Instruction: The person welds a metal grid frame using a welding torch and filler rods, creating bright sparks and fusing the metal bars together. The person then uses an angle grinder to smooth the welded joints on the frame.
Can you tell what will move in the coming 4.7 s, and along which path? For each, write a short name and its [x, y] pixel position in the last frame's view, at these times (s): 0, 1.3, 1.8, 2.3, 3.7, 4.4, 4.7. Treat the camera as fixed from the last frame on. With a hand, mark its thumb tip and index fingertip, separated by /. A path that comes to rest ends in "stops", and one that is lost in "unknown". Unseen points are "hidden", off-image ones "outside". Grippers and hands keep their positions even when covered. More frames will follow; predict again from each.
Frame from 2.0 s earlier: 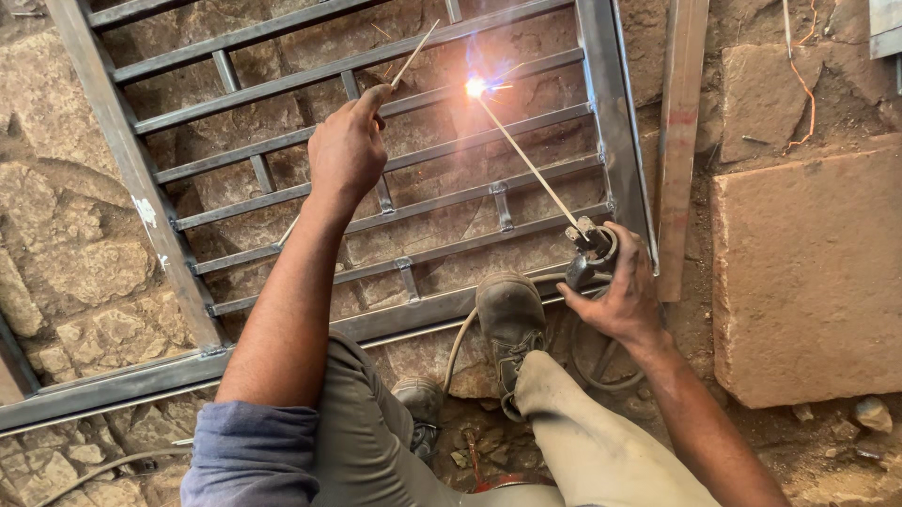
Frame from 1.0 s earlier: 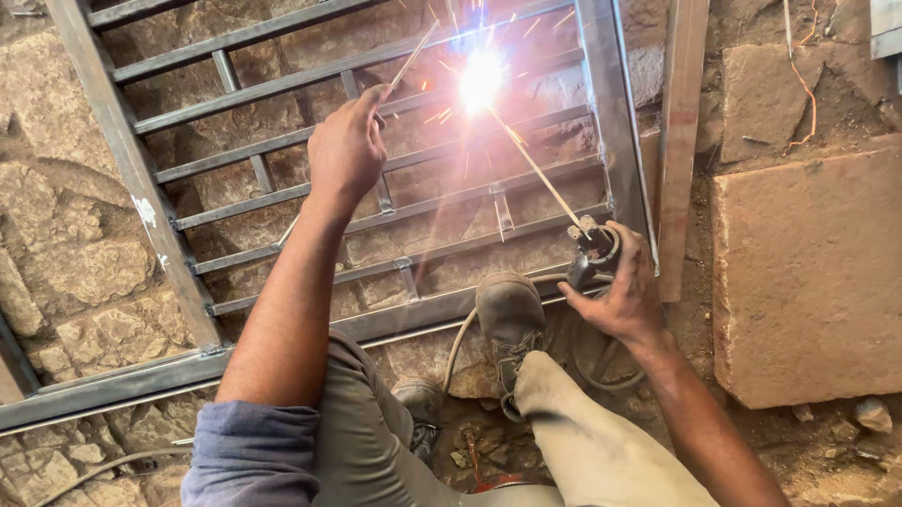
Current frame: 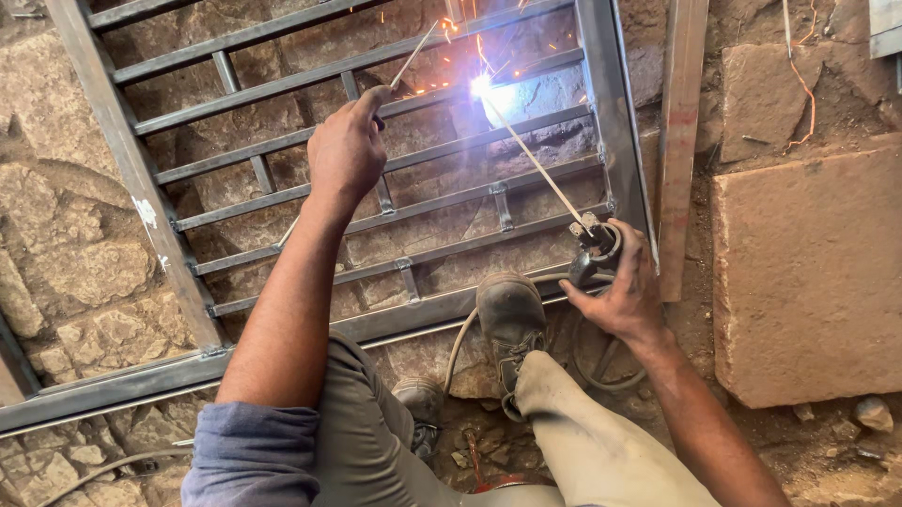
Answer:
black welding electrode holder with electrode: [596, 249] [600, 303] [596, 302] [595, 298] [597, 296] stops
left hand: [371, 126]/[385, 93] [383, 138]/[404, 102] stops
right hand: [564, 286]/[614, 222] [569, 328]/[618, 274] [562, 331]/[612, 274] [565, 326]/[613, 270] stops

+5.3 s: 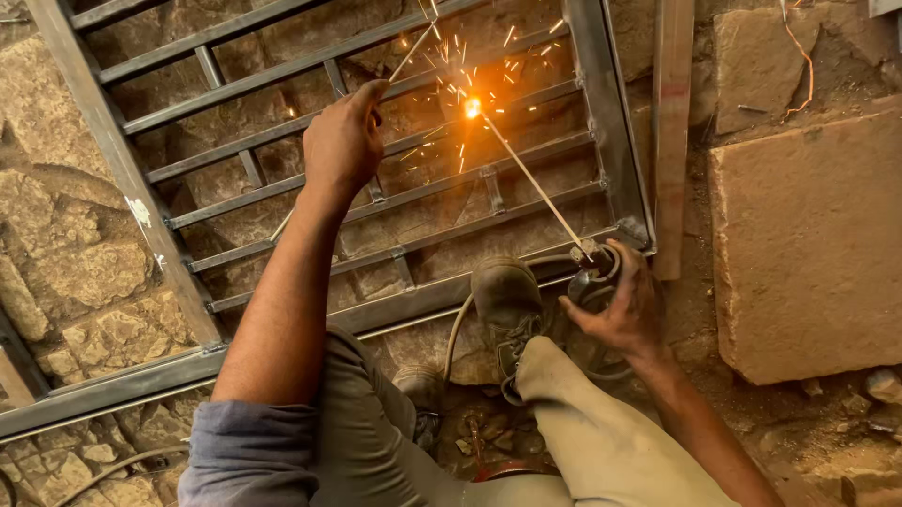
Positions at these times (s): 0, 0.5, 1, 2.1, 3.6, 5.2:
black welding electrode holder with electrode: [595, 269] [594, 267] [595, 268] [626, 246] [604, 217] hidden
straight pale welding rod: [354, 127] [354, 127] [356, 126] [357, 128] [376, 135] [286, 272]
left hand: [368, 117]/[384, 85] [370, 119]/[385, 84] [367, 117]/[385, 83] [372, 119]/[389, 85] [394, 121]/[412, 85] [264, 345]/[248, 344]
right hand: [561, 303]/[612, 241] [561, 301]/[609, 239] [562, 299]/[613, 241] [579, 278]/[646, 220] [560, 229]/[591, 183] unknown

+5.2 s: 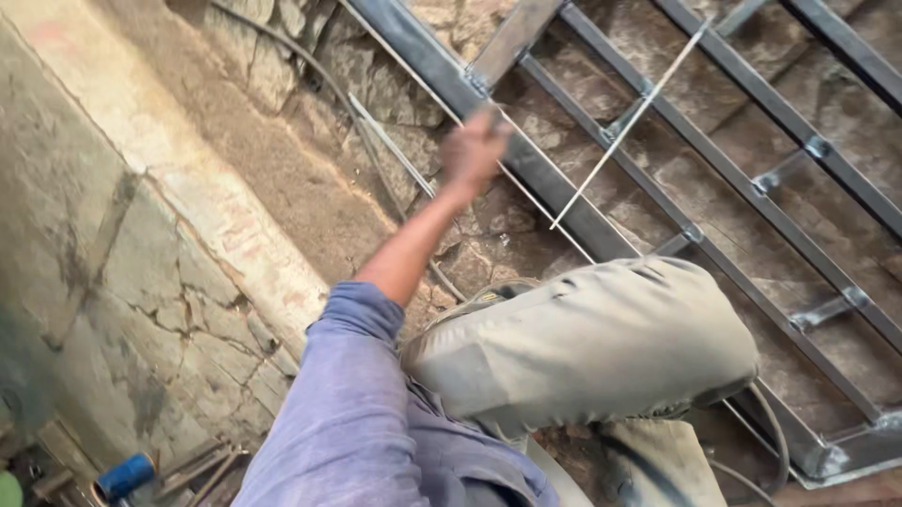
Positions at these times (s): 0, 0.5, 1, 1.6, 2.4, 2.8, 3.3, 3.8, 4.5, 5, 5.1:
thin bent filler wire: hidden hidden hidden hidden hidden outside [722, 67] [821, 127] outside [887, 328] [891, 336]
left hand: [505, 130]/[495, 111] [355, 144]/[337, 132] [361, 123]/[357, 128] [356, 98]/[359, 96] [394, 79]/[404, 47] outside [723, 97]/[712, 63] [725, 34]/outside outside [895, 351]/outside outside

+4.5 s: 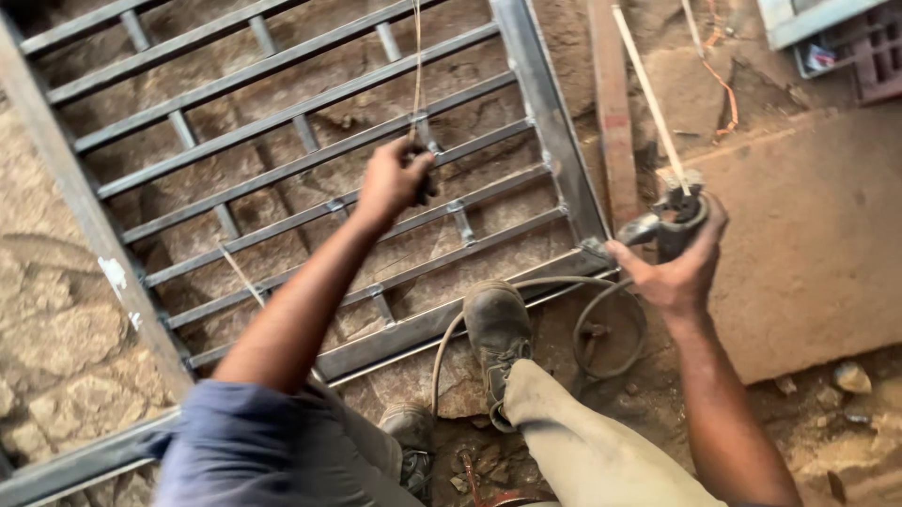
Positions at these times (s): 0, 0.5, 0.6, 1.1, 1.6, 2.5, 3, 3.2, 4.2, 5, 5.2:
black welding electrode holder with electrode: [674, 223] [667, 225] [654, 228] [602, 231] [578, 233] [580, 228] [602, 217] [674, 204] [577, 234] [577, 229] [604, 210]
thin bent filler wire: [414, 141] [483, 195] [489, 195] [525, 208] [533, 208] [541, 190] [554, 192] [549, 173] [540, 183] [534, 183] [548, 181]
left hand: [429, 155]/[426, 157] [498, 198]/[484, 174] [504, 197]/[490, 175] [534, 204]/[530, 187] [542, 210]/[545, 193] [558, 204]/[553, 185] [553, 186]/[549, 172] [556, 177]/[553, 167] [553, 197]/[553, 186] [549, 200]/[546, 189] [554, 195]/[553, 182]
right hand: [614, 244]/[692, 199] [607, 249]/[685, 201] [598, 252]/[672, 199] [572, 257]/[624, 192] [552, 256]/[581, 196] [545, 252]/[563, 193] [571, 239]/[632, 184] [612, 231]/[702, 178] [541, 255]/[566, 199] [542, 248]/[571, 198] [570, 233]/[632, 183]

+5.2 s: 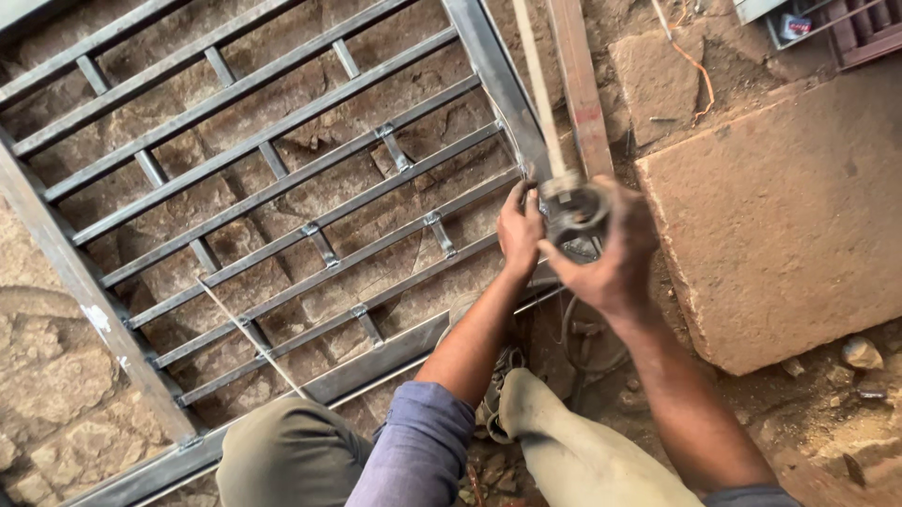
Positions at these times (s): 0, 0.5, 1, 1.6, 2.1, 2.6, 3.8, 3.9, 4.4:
black welding electrode holder with electrode: [574, 214] [585, 224] [553, 238] [553, 228] stops
left hand: [533, 196]/[531, 183] [527, 207]/[527, 196] [522, 196]/[525, 188] [537, 206]/[529, 188] [537, 205]/[534, 186] [539, 208]/[536, 191] stops
right hand: [543, 240]/[598, 186] [559, 244]/[614, 191] [519, 260]/[534, 206] [523, 249]/[534, 194] [521, 249]/[532, 194] [523, 246]/[531, 192] [522, 247]/[532, 194] [522, 248]/[534, 193] [521, 241]/[535, 191]

